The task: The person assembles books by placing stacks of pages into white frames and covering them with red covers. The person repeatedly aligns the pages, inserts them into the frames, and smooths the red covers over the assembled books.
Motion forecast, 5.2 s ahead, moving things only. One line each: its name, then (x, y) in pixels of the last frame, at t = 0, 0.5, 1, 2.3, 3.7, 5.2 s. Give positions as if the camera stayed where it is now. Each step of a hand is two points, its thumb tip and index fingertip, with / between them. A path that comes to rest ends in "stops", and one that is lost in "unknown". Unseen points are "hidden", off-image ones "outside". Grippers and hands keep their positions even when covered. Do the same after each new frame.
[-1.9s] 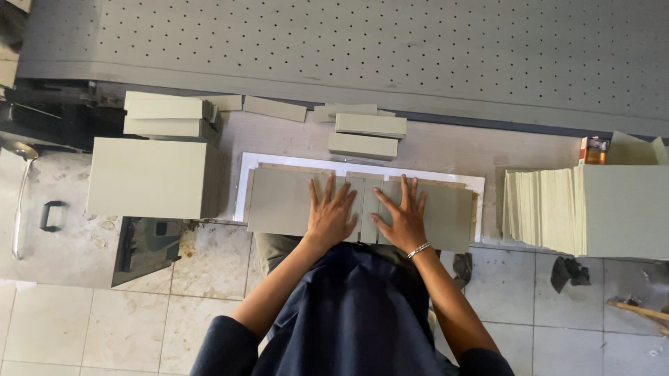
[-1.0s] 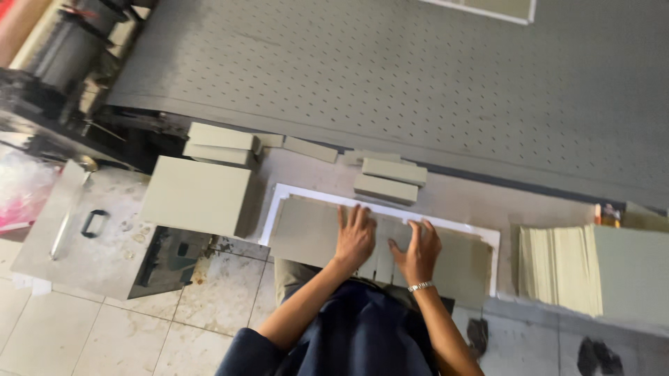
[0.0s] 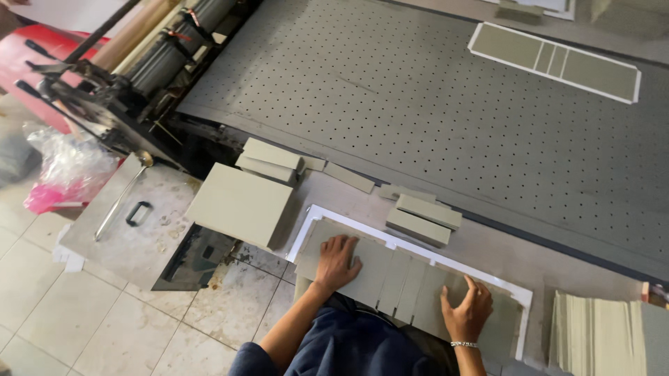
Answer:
red cover sheet with white back: hidden hidden hidden (255, 64) (255, 64) (271, 67)
right hand: (447, 290)/(467, 278) (447, 290)/(468, 278) (448, 290)/(470, 277) (448, 290)/(463, 284) (461, 287)/(482, 280) (344, 128)/(333, 107)

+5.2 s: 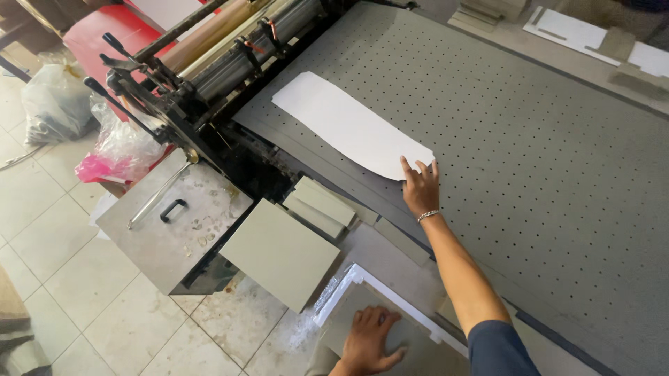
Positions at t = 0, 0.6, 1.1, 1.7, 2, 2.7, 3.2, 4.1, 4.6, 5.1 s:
red cover sheet with white back: (350, 127) (497, 331) outside outside outside outside outside outside outside outside
left hand: (404, 351)/(400, 319) (412, 269)/(409, 248) (391, 273)/(388, 261) (347, 299)/(359, 292) (350, 297)/(363, 288) (348, 296)/(362, 287) (343, 295)/(359, 283) (343, 297)/(361, 282) (383, 306)/(378, 276) outside
right hand: (405, 181)/(400, 158) (537, 319)/(528, 331) outside outside outside outside outside outside (411, 367)/(431, 341) outside

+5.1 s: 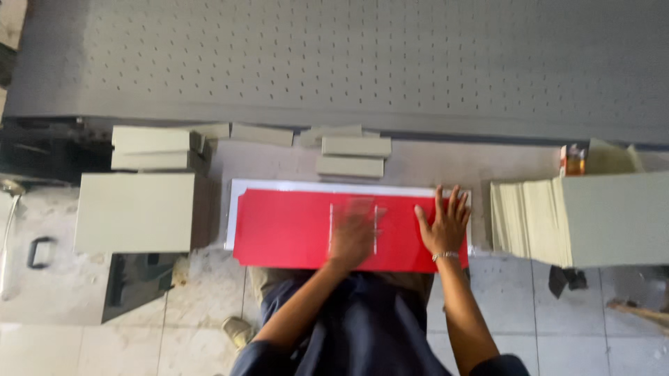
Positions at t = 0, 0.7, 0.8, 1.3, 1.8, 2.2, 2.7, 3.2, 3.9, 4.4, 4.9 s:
red cover sheet with white back: (352, 230) (351, 229) (351, 228) (355, 227) (356, 189) (352, 80) (468, 53) stops
large grey cardboard panel: hidden hidden hidden hidden hidden (267, 74) (452, 64) stops
large grey cardboard panel: hidden hidden hidden hidden hidden (446, 77) (607, 82) stops
narrow grey cardboard spine strip: hidden hidden hidden hidden hidden (346, 76) (524, 72) stops
narrow grey cardboard spine strip: hidden hidden hidden hidden hidden (367, 80) (512, 62) stops
large grey cardboard panel: (619, 219) (619, 219) (619, 219) (619, 219) (619, 219) (619, 219) (619, 219) (619, 219) (536, 242) (429, 233) (424, 227)
left hand: (374, 227)/(374, 209) (268, 202)/(261, 181) (269, 201)/(261, 180) (334, 254)/(357, 248) (237, 203)/(237, 191) (230, 51)/(202, 47) (304, 200)/(296, 179) (306, 238)/(297, 219) (312, 242)/(303, 220) (272, 244)/(269, 232) (204, 260)/(174, 225)
right hand: (416, 209)/(440, 187) (363, 211)/(375, 190) (412, 207)/(434, 186) (374, 257)/(356, 239) (484, 202)/(492, 197) (489, 54)/(515, 45) (441, 187)/(442, 180) (560, 254)/(590, 248) (557, 285)/(526, 257) (419, 257)/(401, 241) (410, 255)/(394, 236)

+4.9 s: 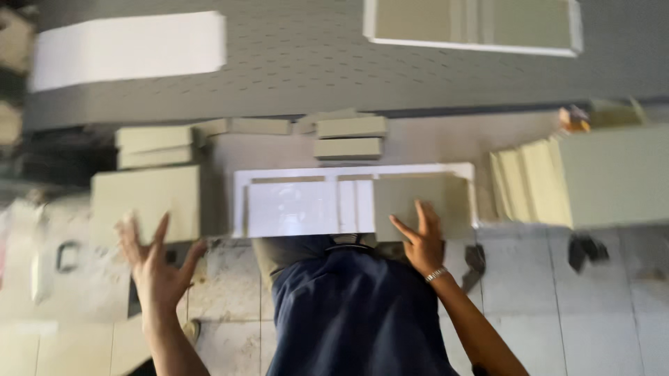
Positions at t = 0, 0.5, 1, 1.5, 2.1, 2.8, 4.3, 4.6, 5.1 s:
large grey cardboard panel: (146, 205) (158, 201) (275, 213) (294, 213) stops
narrow grey cardboard spine strip: hidden hidden hidden hidden (348, 146) (347, 147) (347, 206) stops
narrow grey cardboard spine strip: hidden hidden hidden hidden (353, 125) (367, 111) (366, 206) stops
left hand: (202, 245)/(172, 213) (172, 249)/(172, 213) (279, 247)/(293, 231) (307, 246)/(316, 238) (329, 199)/(326, 186) (326, 157)/(341, 132) (350, 226)/(355, 210) (348, 222)/(353, 199) (348, 222)/(352, 200)
right hand: (409, 237)/(392, 218) (405, 242)/(395, 218) (403, 240)/(393, 220) (399, 243)/(390, 219) (388, 179)/(389, 173) (386, 131)/(386, 113) (364, 227)/(368, 209) (360, 214)/(364, 189) (358, 213)/(362, 186)

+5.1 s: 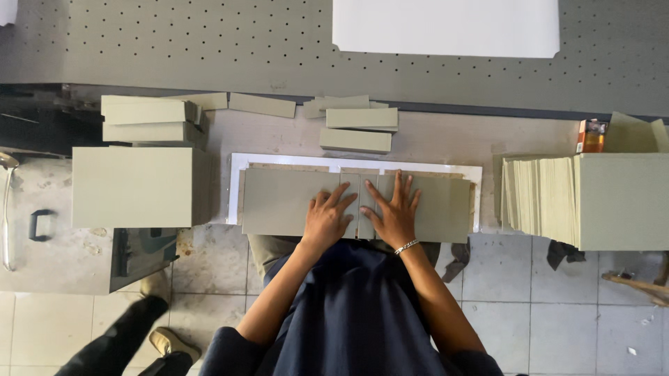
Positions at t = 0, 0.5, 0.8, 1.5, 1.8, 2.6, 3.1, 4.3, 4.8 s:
red cover sheet with white back: (446, 26) (446, 26) (446, 26) outside outside (458, 175) (417, 228) (374, 220) (339, 228)
left hand: (350, 219)/(355, 196) (350, 209)/(353, 191) (349, 209)/(352, 189) (372, 189)/(383, 168) (405, 97)/(412, 91) (119, 113)/(138, 105) (227, 208)/(238, 184) (238, 201)/(244, 178) (244, 194)/(249, 175)
right hand: (361, 210)/(367, 182) (364, 204)/(377, 174) (427, 150)/(445, 134) (434, 74)/(445, 39) (428, 112)/(444, 88) (498, 162)/(505, 151) (468, 209)/(472, 191) (463, 202)/(466, 187) (468, 203)/(473, 188)

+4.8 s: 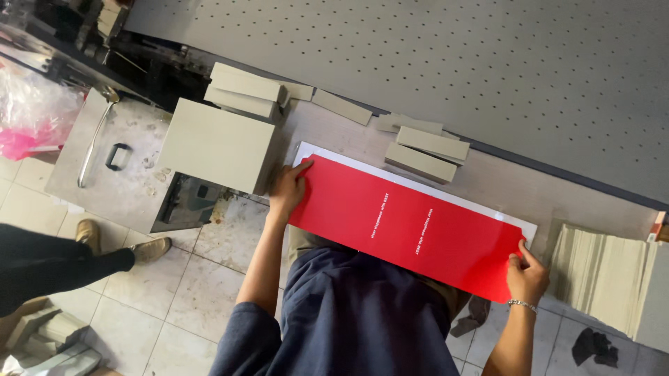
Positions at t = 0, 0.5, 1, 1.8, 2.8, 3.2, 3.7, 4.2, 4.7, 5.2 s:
red cover sheet with white back: (405, 227) (405, 226) (403, 225) (396, 227) (397, 225) (399, 219) (409, 192) (445, 96) (474, 65) (474, 65)
large grey cardboard panel: hidden hidden hidden hidden hidden hidden hidden (530, 123) (538, 87) (538, 87)
large grey cardboard panel: hidden hidden hidden hidden hidden hidden hidden (370, 70) (423, 44) (423, 44)
narrow grey cardboard spine strip: hidden hidden hidden hidden hidden hidden hidden (435, 94) (472, 62) (472, 62)
narrow grey cardboard spine strip: hidden hidden hidden hidden hidden hidden hidden (457, 100) (490, 67) (490, 67)
left hand: (301, 179)/(311, 163) (297, 180)/(310, 162) (312, 181)/(312, 161) (417, 230)/(417, 208) (354, 188)/(348, 160) (384, 248)/(402, 248) (305, 170)/(309, 158) (352, 22)/(339, 25) (361, 157)/(361, 151) (362, 216)/(353, 195)
right hand: (512, 255)/(521, 243) (515, 258)/(522, 243) (504, 248)/(521, 236) (484, 222)/(513, 209) (462, 227)/(492, 210) (413, 258)/(405, 235) (546, 247)/(549, 241) (623, 101)/(640, 96) (504, 186)/(507, 191) (532, 283)/(530, 281)

